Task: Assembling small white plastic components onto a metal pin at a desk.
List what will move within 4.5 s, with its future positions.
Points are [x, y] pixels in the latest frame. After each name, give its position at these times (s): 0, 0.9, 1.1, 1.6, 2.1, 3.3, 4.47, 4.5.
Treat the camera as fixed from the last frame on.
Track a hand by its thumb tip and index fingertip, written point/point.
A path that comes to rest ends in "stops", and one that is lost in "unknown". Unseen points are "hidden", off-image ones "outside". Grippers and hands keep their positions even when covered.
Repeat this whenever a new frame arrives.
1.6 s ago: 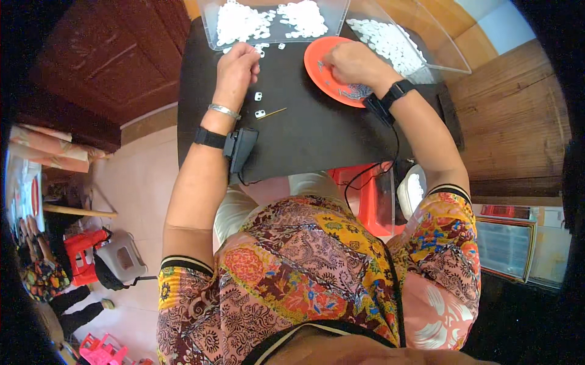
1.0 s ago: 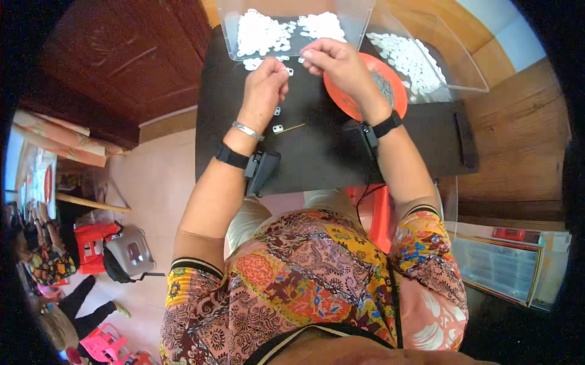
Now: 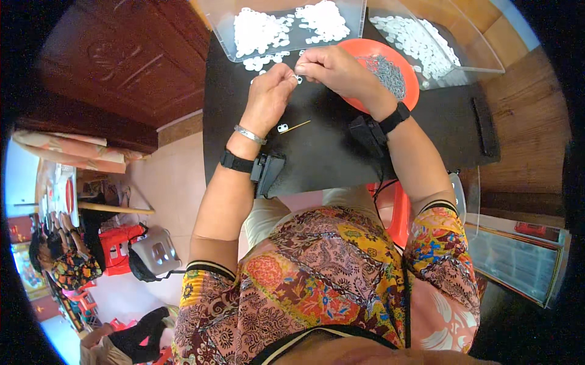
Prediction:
left hand: [294, 79]/[291, 85] [288, 75]/[287, 82] [287, 76]/[287, 82] [266, 60]/[269, 68] [257, 59]/[260, 66] [267, 59]/[271, 69] [292, 77]/[292, 84] [290, 77]/[290, 84]
right hand: [300, 70]/[304, 73] [302, 62]/[306, 68] [296, 76]/[298, 79] [290, 80]/[290, 78] [330, 51]/[331, 49] [362, 76]/[366, 74] [320, 56]/[318, 60] [323, 55]/[322, 58]

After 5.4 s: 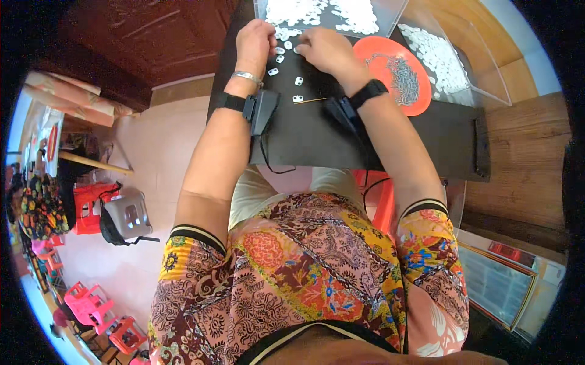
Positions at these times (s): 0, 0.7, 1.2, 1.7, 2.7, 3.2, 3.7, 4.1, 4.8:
white plastic two-hole piece: [296, 49] [330, 40] [328, 39] [325, 41] [321, 43] [321, 46] [323, 46] stops
left hand: [271, 26]/[276, 32] [314, 44]/[314, 52] [318, 50]/[316, 58] [319, 53]/[316, 60] [316, 46]/[315, 55] [316, 43]/[317, 53] [315, 42]/[317, 54] [315, 42]/[319, 55] [313, 47]/[320, 57]
right hand: [299, 48]/[301, 43] [340, 40]/[330, 36] [339, 41]/[329, 34] [334, 42]/[326, 36] [323, 54]/[320, 39] [318, 59]/[319, 41] [322, 56]/[323, 43] [321, 57]/[320, 42] [321, 56]/[320, 48]

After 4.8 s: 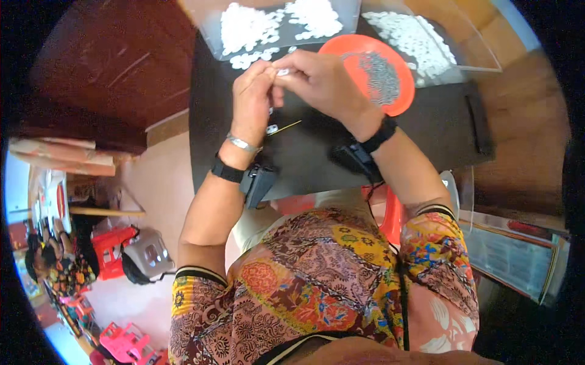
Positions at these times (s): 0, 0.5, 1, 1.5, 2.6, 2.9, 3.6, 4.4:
white plastic buckle: [271, 110] [271, 110] [271, 110] hidden [266, 61] [267, 65] [266, 65] [271, 71]
left hand: [271, 70]/[282, 79] [227, 49]/[238, 59] [207, 52]/[218, 55] [214, 49]/[227, 57] [261, 61]/[268, 69] [261, 63]/[266, 71] [256, 61]/[264, 71] [262, 62]/[267, 72]
right hand: [281, 79]/[278, 70] outside [283, 86]/[287, 78] [273, 103]/[278, 96] [276, 66]/[273, 64] [275, 63]/[269, 56] [276, 63]/[268, 63] [275, 72]/[272, 64]

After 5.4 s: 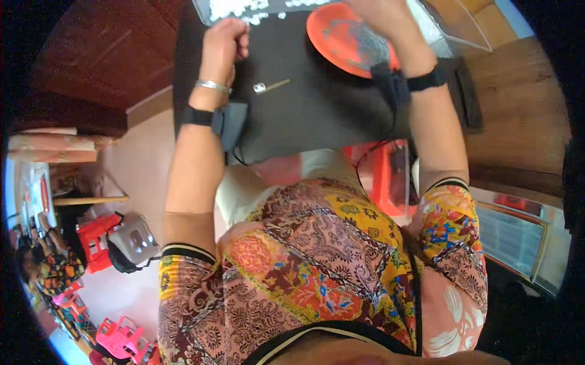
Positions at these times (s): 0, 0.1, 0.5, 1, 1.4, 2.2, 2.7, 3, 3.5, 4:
white plastic buckle piece: hidden hidden hidden hidden hidden [271, 29] [277, 31] [277, 33] [278, 35] [283, 41]
left hand: [242, 24]/[246, 31] [252, 16]/[259, 25] [250, 22]/[255, 34] [249, 24]/[253, 36] [243, 29]/[248, 38] [265, 29]/[268, 38] [273, 30]/[271, 40] [272, 33]/[269, 39] [273, 35]/[271, 39] [279, 39]/[276, 44]
right hand: outside outside [362, 38]/[362, 37] [354, 39]/[351, 37] [342, 28]/[340, 24] [280, 12]/[280, 19] [277, 20]/[276, 27] [280, 21]/[280, 27] [280, 26]/[281, 31] [286, 30]/[287, 34]

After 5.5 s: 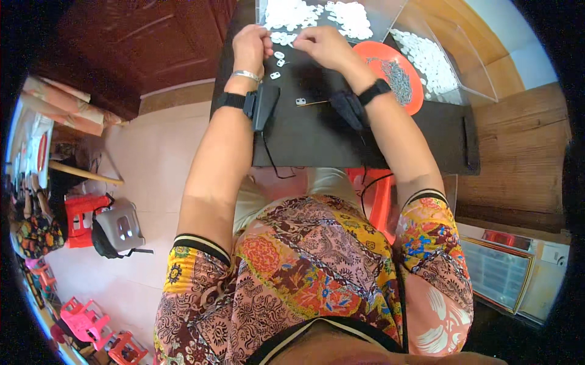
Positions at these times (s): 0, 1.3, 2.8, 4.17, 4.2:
white plastic buckle piece: hidden [310, 44] [315, 53] stops
white plastic two-hole piece: [292, 44] [318, 39] [315, 47] [319, 50] [319, 50]
left hand: [260, 31]/[268, 34] [304, 43]/[308, 51] [309, 52]/[310, 62] [309, 44]/[316, 56] [309, 44]/[317, 56]
right hand: [294, 45]/[298, 45] [325, 45]/[319, 44] [313, 62]/[310, 45] [317, 59]/[317, 42] [318, 59]/[318, 42]

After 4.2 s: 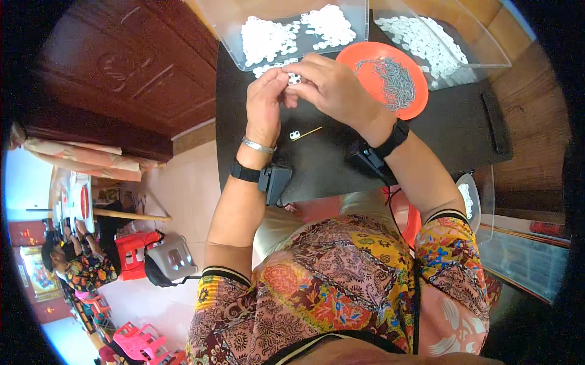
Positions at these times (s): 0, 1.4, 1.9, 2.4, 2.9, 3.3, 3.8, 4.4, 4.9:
white plastic buckle piece: hidden [272, 92] [272, 92] [272, 92] [276, 79] [281, 68] [275, 64] [267, 59] [295, 73]
small metal pin: hidden [278, 90] [278, 90] [278, 90] [278, 90] [278, 90] [278, 90] [288, 77] [298, 64]
left hand: [283, 73]/[296, 81] [224, 69]/[236, 71] [220, 67]/[229, 67] [220, 67]/[229, 68] [227, 66]/[236, 68] [275, 63]/[288, 76] [273, 65]/[277, 72] [269, 61]/[271, 70] [290, 72]/[292, 79]
right hand: [295, 87]/[288, 69] outside [277, 72]/[276, 65] [270, 78]/[271, 72] [284, 87]/[283, 82] [283, 68]/[281, 65] [320, 80]/[318, 75] [316, 88]/[315, 85] [306, 70]/[302, 66]

